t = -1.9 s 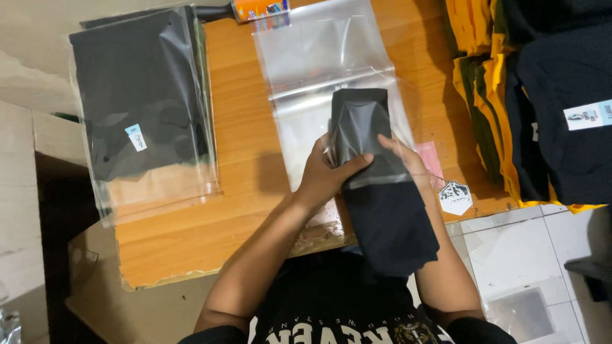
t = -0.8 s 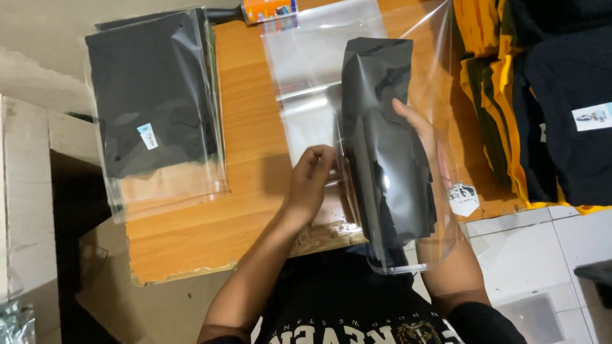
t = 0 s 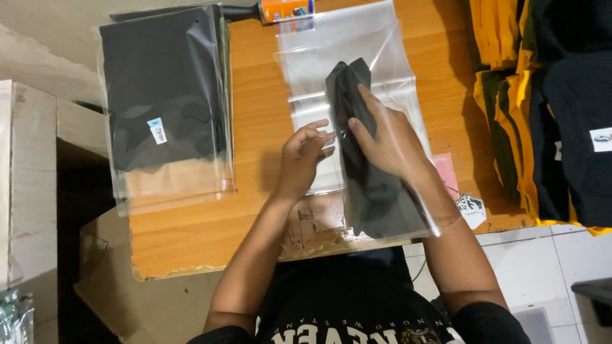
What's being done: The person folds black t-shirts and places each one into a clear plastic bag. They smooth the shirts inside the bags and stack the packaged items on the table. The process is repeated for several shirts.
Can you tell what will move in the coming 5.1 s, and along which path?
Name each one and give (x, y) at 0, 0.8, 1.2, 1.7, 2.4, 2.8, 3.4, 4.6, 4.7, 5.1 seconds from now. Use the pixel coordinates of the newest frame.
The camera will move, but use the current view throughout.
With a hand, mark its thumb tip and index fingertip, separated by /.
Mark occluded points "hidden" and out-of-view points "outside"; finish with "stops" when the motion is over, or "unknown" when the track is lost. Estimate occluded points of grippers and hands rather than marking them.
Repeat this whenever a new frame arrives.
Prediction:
folded black t-shirt: (371, 158) (374, 156) (384, 158) (379, 162) (383, 160) (379, 159) (373, 169) (368, 171) (370, 168) (370, 162)
clear plastic bag: (371, 139) (379, 152) (382, 153) (376, 153) (376, 146) (371, 150) (359, 160) (355, 159) (355, 156) (355, 150)
left hand: (323, 133)/(324, 143) (328, 143)/(331, 146) (331, 144)/(333, 149) (323, 145)/(322, 149) (307, 142)/(311, 151) (311, 144)/(310, 147) (314, 118)/(308, 107) (329, 47)/(327, 30) (332, 62)/(333, 47) (332, 84)/(329, 68)
right hand: (353, 121)/(359, 84) (377, 186)/(395, 146) (361, 175)/(377, 140) (363, 156)/(356, 148) (347, 147)/(346, 109) (317, 158)/(314, 123) (328, 207)/(329, 157) (318, 180)/(338, 133) (319, 171)/(341, 114) (350, 189)/(373, 141)

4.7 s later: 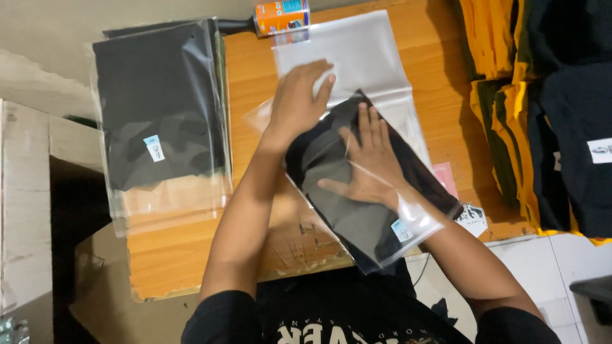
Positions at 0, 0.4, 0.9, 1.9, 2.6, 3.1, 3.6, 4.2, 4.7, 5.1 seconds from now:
folded black t-shirt: (371, 180) (371, 173) (372, 168) (378, 171) (372, 167) (347, 185) (350, 192) (376, 194) (431, 76) (459, 54)
clear plastic bag: (356, 167) (356, 161) (356, 155) (365, 156) (361, 141) (348, 166) (351, 169) (367, 156) (412, 135) (416, 114)
left hand: (331, 74)/(331, 59) (331, 96)/(327, 79) (331, 92)/(326, 75) (362, 113)/(350, 90) (318, 117)/(329, 110) (289, 219)/(294, 214) (289, 233)/(291, 231) (282, 176)/(283, 171) (255, 70)/(247, 54) (235, 66)/(226, 51)
right hand: (320, 183)/(340, 125) (352, 201)/(373, 152) (356, 231)/(400, 162) (354, 261)/(392, 175) (454, 209)/(453, 201) (411, 241)/(415, 249) (412, 243)/(413, 241) (456, 192)/(459, 192) (609, 76)/(595, 80) outside

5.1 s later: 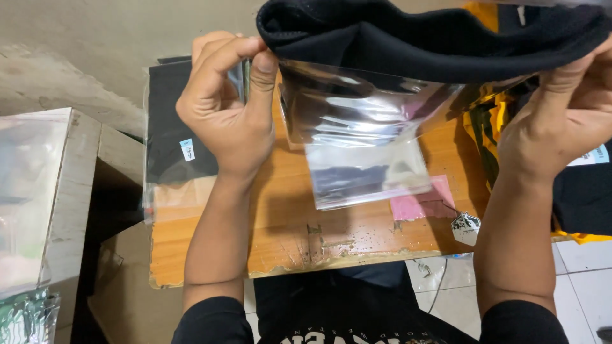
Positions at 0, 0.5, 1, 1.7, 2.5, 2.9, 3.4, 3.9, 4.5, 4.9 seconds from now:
folded black t-shirt: (411, 53) (380, 103) (377, 62) (357, 168) (282, 133) (192, 128) (199, 117) (202, 111) (204, 112) (198, 114)
clear plastic bag: (387, 96) (385, 113) (377, 70) (359, 182) (283, 149) (193, 141) (203, 133) (205, 127) (206, 128) (200, 129)
left hand: (266, 53)/(261, 45) (270, 46)/(265, 42) (266, 20)/(264, 38) (304, 230)/(294, 214) (235, 164)/(224, 143) (149, 145)/(122, 135) (182, 116)/(151, 100) (186, 108)/(157, 89) (185, 104)/(159, 91) (133, 160)/(92, 165)
right hand: (575, 56)/(569, 47) (570, 47)/(552, 55) (548, 38)/(531, 51) (431, 217)/(426, 207) (333, 163)/(333, 150) (232, 137)/(244, 127) (167, 111)/(173, 73) (165, 103)/(170, 65) (171, 101)/(174, 67) (232, 83)/(255, 60)

